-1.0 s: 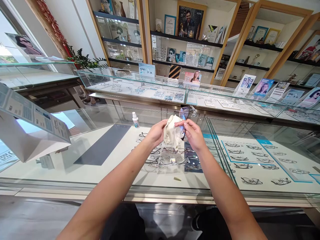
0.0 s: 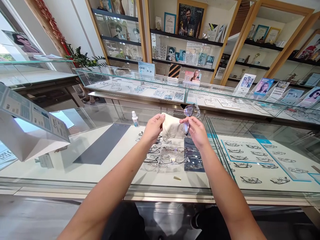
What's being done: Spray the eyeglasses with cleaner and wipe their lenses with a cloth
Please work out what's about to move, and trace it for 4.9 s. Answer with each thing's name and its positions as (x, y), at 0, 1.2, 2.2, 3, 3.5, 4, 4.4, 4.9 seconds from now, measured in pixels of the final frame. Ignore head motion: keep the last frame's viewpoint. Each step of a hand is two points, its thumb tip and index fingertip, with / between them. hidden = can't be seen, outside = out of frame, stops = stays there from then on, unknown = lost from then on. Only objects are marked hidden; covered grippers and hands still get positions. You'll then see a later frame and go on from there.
cream cleaning cloth: (171, 127) (176, 130) (178, 133) (177, 131) stops
left hand: (167, 115)/(166, 119) (177, 122)/(171, 124) (183, 128)/(179, 128) (182, 131)/(182, 125) (184, 129)/(184, 126) (180, 124)/(181, 125) (181, 127)/(182, 128) (179, 122)/(180, 127)
right hand: (189, 118)/(185, 122) (187, 119)/(182, 122) (186, 119)/(183, 123) (184, 121)/(181, 123) (184, 121)/(180, 124) (180, 123)/(175, 124) (184, 121)/(180, 121) (180, 123)/(177, 123)

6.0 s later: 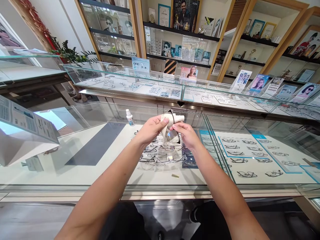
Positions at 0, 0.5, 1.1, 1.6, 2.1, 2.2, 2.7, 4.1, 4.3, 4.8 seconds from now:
black half-rim eyeglasses: (173, 125) (172, 126) (172, 127) (173, 126) (169, 128) (170, 128) (173, 125) (184, 116) (183, 116) (177, 121)
cream cleaning cloth: (169, 126) (168, 126) (168, 126) (169, 124) (168, 127) (168, 127) (169, 123) (164, 123) (157, 120) (170, 124)
left hand: (171, 120)/(172, 123) (175, 125)/(171, 122) (168, 117)/(169, 122) (175, 125)/(172, 118) (169, 116)/(168, 124) (168, 115)/(167, 124) (172, 122)/(172, 115) (156, 107)/(159, 111) (148, 105)/(154, 107) (166, 113)/(172, 114)
right hand: (172, 126)/(170, 129) (171, 127)/(168, 130) (170, 128)/(169, 131) (172, 126)/(170, 130) (167, 129)/(165, 133) (168, 129)/(166, 133) (173, 125)/(171, 129) (186, 116)/(184, 120) (186, 116)/(183, 120) (176, 124)/(176, 126)

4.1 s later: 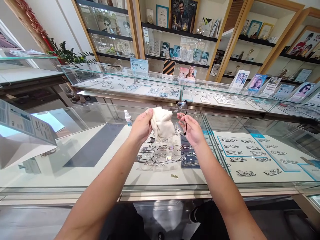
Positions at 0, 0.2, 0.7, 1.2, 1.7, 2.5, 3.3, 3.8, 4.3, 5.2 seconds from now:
black half-rim eyeglasses: (182, 117) (182, 116) (176, 121) (179, 120) (185, 115) (184, 114) (182, 92) (173, 78) (179, 77) (182, 81)
cream cleaning cloth: (162, 123) (155, 121) (168, 125) (170, 131) (128, 134) (100, 144) stops
left hand: (154, 108)/(158, 112) (146, 105)/(152, 108) (164, 113)/(170, 115) (172, 121)/(176, 128) (134, 115)/(138, 120) (176, 123)/(182, 101) (175, 96)/(166, 74) (165, 87)/(151, 61) (173, 88)/(157, 60) (174, 88)/(163, 71)
right hand: (184, 116)/(182, 120) (184, 116)/(181, 121) (175, 124)/(174, 127) (178, 122)/(178, 124) (184, 118)/(183, 120) (185, 117)/(183, 123) (203, 110)/(207, 95) (201, 87)/(198, 75) (193, 93)/(204, 70) (195, 92)/(202, 79)

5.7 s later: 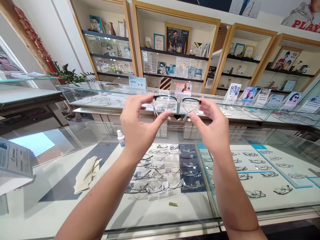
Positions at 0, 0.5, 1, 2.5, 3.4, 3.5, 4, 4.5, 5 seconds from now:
black half-rim eyeglasses: (178, 104) (178, 105) (179, 104) (179, 106) (177, 105) (175, 105) (172, 105) stops
left hand: (171, 112)/(158, 96) (172, 111)/(158, 96) (171, 111)/(159, 96) (172, 112)/(159, 98) (171, 112)/(157, 99) (169, 112)/(154, 97) (167, 112)/(148, 95) (165, 112)/(147, 92) (165, 112)/(151, 93)
right hand: (191, 114)/(197, 99) (191, 115)/(198, 100) (191, 115)/(200, 100) (191, 115)/(199, 104) (190, 116)/(199, 104) (189, 116)/(198, 105) (197, 110)/(198, 100) (196, 111)/(195, 101) (194, 112)/(191, 106)

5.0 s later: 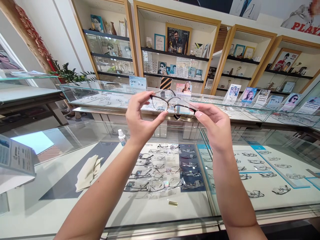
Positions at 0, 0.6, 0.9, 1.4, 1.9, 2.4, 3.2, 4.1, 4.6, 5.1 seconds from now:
black half-rim eyeglasses: (173, 106) (175, 108) (174, 110) (177, 112) (178, 115) (181, 112) (179, 122) (177, 148) (176, 146) (169, 146)
left hand: (167, 111)/(154, 93) (169, 113)/(157, 94) (174, 118)/(167, 99) (177, 123)/(174, 104) (180, 125)/(175, 105) (171, 115)/(167, 106) (174, 126)/(172, 129) (168, 161)/(171, 160) (169, 151)/(169, 150) (173, 152)/(171, 149)
right hand: (195, 112)/(192, 106) (197, 114)/(192, 110) (191, 115)/(190, 114) (186, 119)/(185, 123) (184, 120)/(185, 125) (185, 115)/(185, 119) (183, 122)/(184, 127) (183, 132)/(185, 138) stops

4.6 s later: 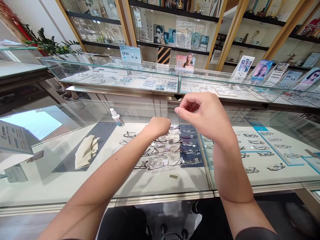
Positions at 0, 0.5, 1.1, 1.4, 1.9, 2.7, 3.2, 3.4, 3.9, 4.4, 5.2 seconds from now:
thin silver eyeglasses with tag: hidden hidden (166, 95) (170, 87) (172, 90) (161, 85) (166, 91) (164, 92) (145, 72) (144, 71) (167, 97)
left hand: (166, 132)/(167, 131) (171, 133)/(169, 130) (171, 95)/(166, 100) (174, 91)/(168, 96) (175, 93)/(170, 97) (160, 89)/(156, 95) (171, 94)/(166, 100) (169, 90)/(164, 95) (147, 68)/(146, 75) (146, 68)/(145, 75) (166, 89)/(166, 95)
right hand: (178, 110)/(181, 118) (179, 110)/(182, 118) (180, 101)/(184, 109) (176, 97)/(177, 99) (178, 98)/(179, 101) (208, 81)/(206, 85) (181, 102)/(165, 89) (182, 101)/(169, 89) (183, 100)/(175, 94) (178, 104)/(173, 98) (167, 107)/(164, 99)

